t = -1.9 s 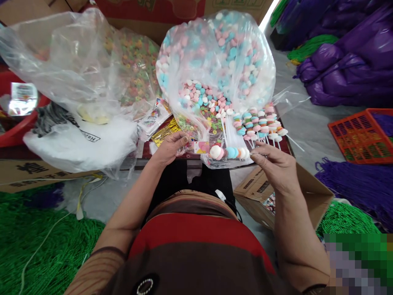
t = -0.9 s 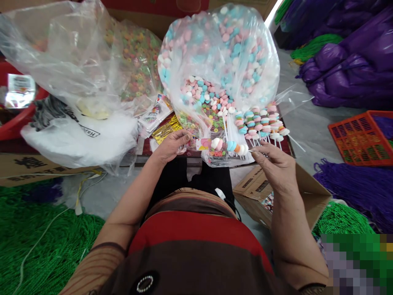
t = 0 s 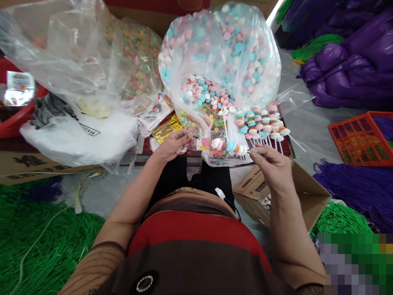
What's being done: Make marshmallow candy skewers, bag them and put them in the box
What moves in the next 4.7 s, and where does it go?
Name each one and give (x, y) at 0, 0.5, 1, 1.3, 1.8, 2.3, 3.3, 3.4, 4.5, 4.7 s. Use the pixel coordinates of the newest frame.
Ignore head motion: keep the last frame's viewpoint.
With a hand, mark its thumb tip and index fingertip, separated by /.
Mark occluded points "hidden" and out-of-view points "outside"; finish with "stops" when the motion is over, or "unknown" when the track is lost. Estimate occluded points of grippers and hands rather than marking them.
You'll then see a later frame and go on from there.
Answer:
pink, blue and white marshmallow skewer: (230, 147) (229, 148) (228, 149) (230, 148) (221, 124) (213, 134) (231, 149) (231, 150) (232, 152) (232, 154)
clear printed candy wrapper: (195, 145) (196, 145) (196, 146) (196, 145) (203, 149) (204, 153) (199, 143) (198, 144) (200, 145) (200, 147)
left hand: (192, 136)/(190, 138) (194, 136)/(191, 140) (195, 136)/(192, 140) (195, 136)/(191, 139) (203, 140)/(199, 144) (207, 148)/(203, 150) (196, 137)/(193, 139) (197, 137)/(193, 140) (197, 136)/(194, 139) (198, 139)/(196, 142)
right hand: (250, 153)/(249, 152) (249, 155)/(246, 155) (247, 155)/(244, 154) (251, 152)/(249, 151) (220, 146)/(218, 143) (208, 151)/(207, 148) (253, 156)/(248, 156) stops

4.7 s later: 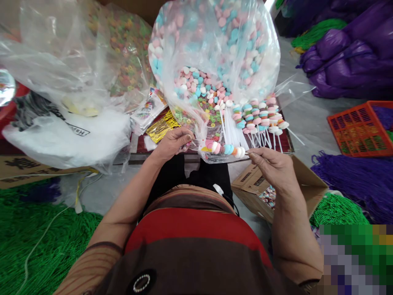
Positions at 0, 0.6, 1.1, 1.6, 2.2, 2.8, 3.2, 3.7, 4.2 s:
pink, blue and white marshmallow skewer: (228, 150) (213, 151) (210, 133) (197, 126) (198, 132) (198, 133) (192, 128) (187, 126) (187, 127)
clear printed candy wrapper: (196, 144) (196, 148) (201, 126) (180, 110) (192, 123) (189, 120) (184, 115) (183, 119) (184, 123)
left hand: (193, 136)/(191, 139) (192, 133)/(197, 139) (213, 131)/(210, 132) (206, 135)/(206, 135) (193, 105)/(200, 125) (200, 114)/(200, 125) (200, 121)/(198, 126) (194, 107)/(193, 112) (202, 119)/(195, 129)
right hand: (249, 154)/(245, 155) (232, 155)/(230, 157) (222, 150)/(220, 148) (217, 149)/(213, 146) (208, 149)/(203, 151) (208, 149)/(202, 147) (205, 153)/(199, 149) (204, 155)/(199, 151) (203, 151)/(202, 151)

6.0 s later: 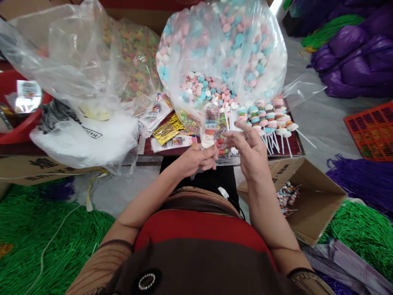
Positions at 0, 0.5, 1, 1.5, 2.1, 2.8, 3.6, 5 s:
pink, blue and white marshmallow skewer: (210, 127) (227, 138) (222, 138) (218, 136) (213, 132) (209, 141) (212, 137) (223, 131)
clear printed candy wrapper: (210, 127) (227, 138) (222, 138) (218, 136) (213, 132) (209, 141) (212, 137) (223, 131)
left hand: (222, 146)/(215, 158) (214, 156)/(215, 155) (218, 152)/(212, 157) (212, 145)/(208, 153) (207, 143)/(201, 153) (207, 149)/(203, 155) (208, 146)/(207, 154) (198, 145)/(201, 147)
right hand: (235, 134)/(230, 124) (235, 121)/(236, 109) (232, 120)/(229, 115) (232, 123)/(219, 112) (221, 126)/(224, 113) (217, 139)/(220, 130) (209, 137)/(207, 124) (228, 126)/(226, 125)

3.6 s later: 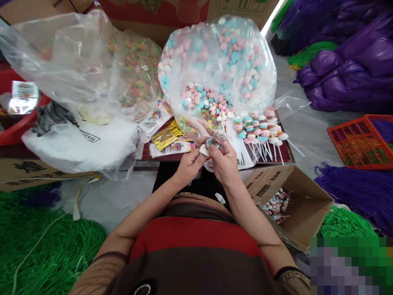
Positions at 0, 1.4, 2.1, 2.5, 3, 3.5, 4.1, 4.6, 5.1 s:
pink, blue and white marshmallow skewer: (211, 144) (222, 139) (217, 140) (218, 142) (220, 143) (158, 121) (161, 123) (186, 124) (189, 125)
clear printed candy wrapper: (211, 144) (222, 139) (217, 140) (218, 142) (220, 143) (158, 120) (161, 122) (186, 123) (189, 124)
left hand: (208, 152)/(205, 160) (197, 151)/(200, 153) (220, 153)/(210, 159) (217, 153)/(209, 159) (213, 154)/(210, 161) (162, 129)/(164, 139) (167, 130)/(168, 139) unknown
right hand: (210, 144)/(207, 131) (227, 134)/(224, 132) (218, 137)/(215, 132) (217, 140)/(215, 136) (219, 137)/(217, 134) unknown

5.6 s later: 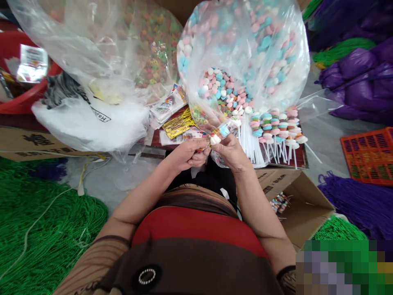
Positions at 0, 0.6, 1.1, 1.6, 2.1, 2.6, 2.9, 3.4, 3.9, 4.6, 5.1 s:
pink, blue and white marshmallow skewer: (223, 131) (220, 120) (202, 139) (195, 116) (202, 142) (200, 161) (201, 130) (203, 140) (202, 163) (320, 205) hidden
clear printed candy wrapper: (223, 131) (220, 120) (202, 139) (195, 116) (202, 142) (200, 161) (201, 130) (203, 140) (202, 163) (320, 205) hidden
gold twist tie: (209, 147) (212, 135) (210, 137) (207, 140) (222, 139) (208, 139) (211, 135) (209, 147) (212, 138) (330, 198) hidden
left hand: (214, 139)/(204, 151) (215, 129)/(211, 139) (190, 105)/(219, 132) (173, 93)/(206, 120) (202, 138)/(207, 133) (207, 148)/(207, 138) (203, 136)/(207, 131) (210, 126)/(215, 136) (175, 100)/(213, 108) (210, 141)/(210, 142) (192, 135)/(191, 137)

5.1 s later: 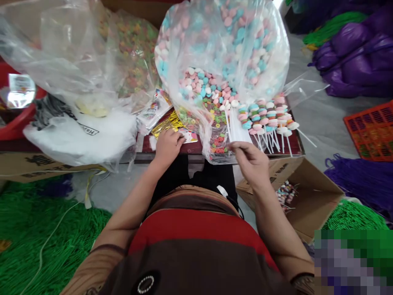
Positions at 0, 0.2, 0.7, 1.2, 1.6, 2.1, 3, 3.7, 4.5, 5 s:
clear printed candy wrapper: (181, 137) (181, 137) (182, 136) (200, 140) (206, 140) (224, 141) (205, 130) (205, 129) (212, 145) (218, 141)
pink marshmallow skewer: hidden (281, 111) (281, 111) (281, 111) (281, 111) (281, 111) (280, 114) (245, 135) (228, 148) (218, 141)
left hand: (182, 137)/(182, 138) (185, 136)/(182, 134) (185, 130)/(183, 134) (202, 145)/(196, 145) (199, 141)/(189, 149) (208, 139)/(207, 143) (195, 128)/(194, 130) (196, 131)/(196, 134) (210, 143)/(209, 143) (222, 143)/(221, 137)
right hand: (235, 148)/(231, 146) (221, 147)/(216, 145) (208, 140)/(207, 137) (208, 137)/(213, 144) (214, 137)/(215, 143) (227, 135)/(228, 154) (285, 130)/(279, 130) (268, 144)/(264, 147) (259, 147)/(256, 151) (244, 150)/(239, 160)

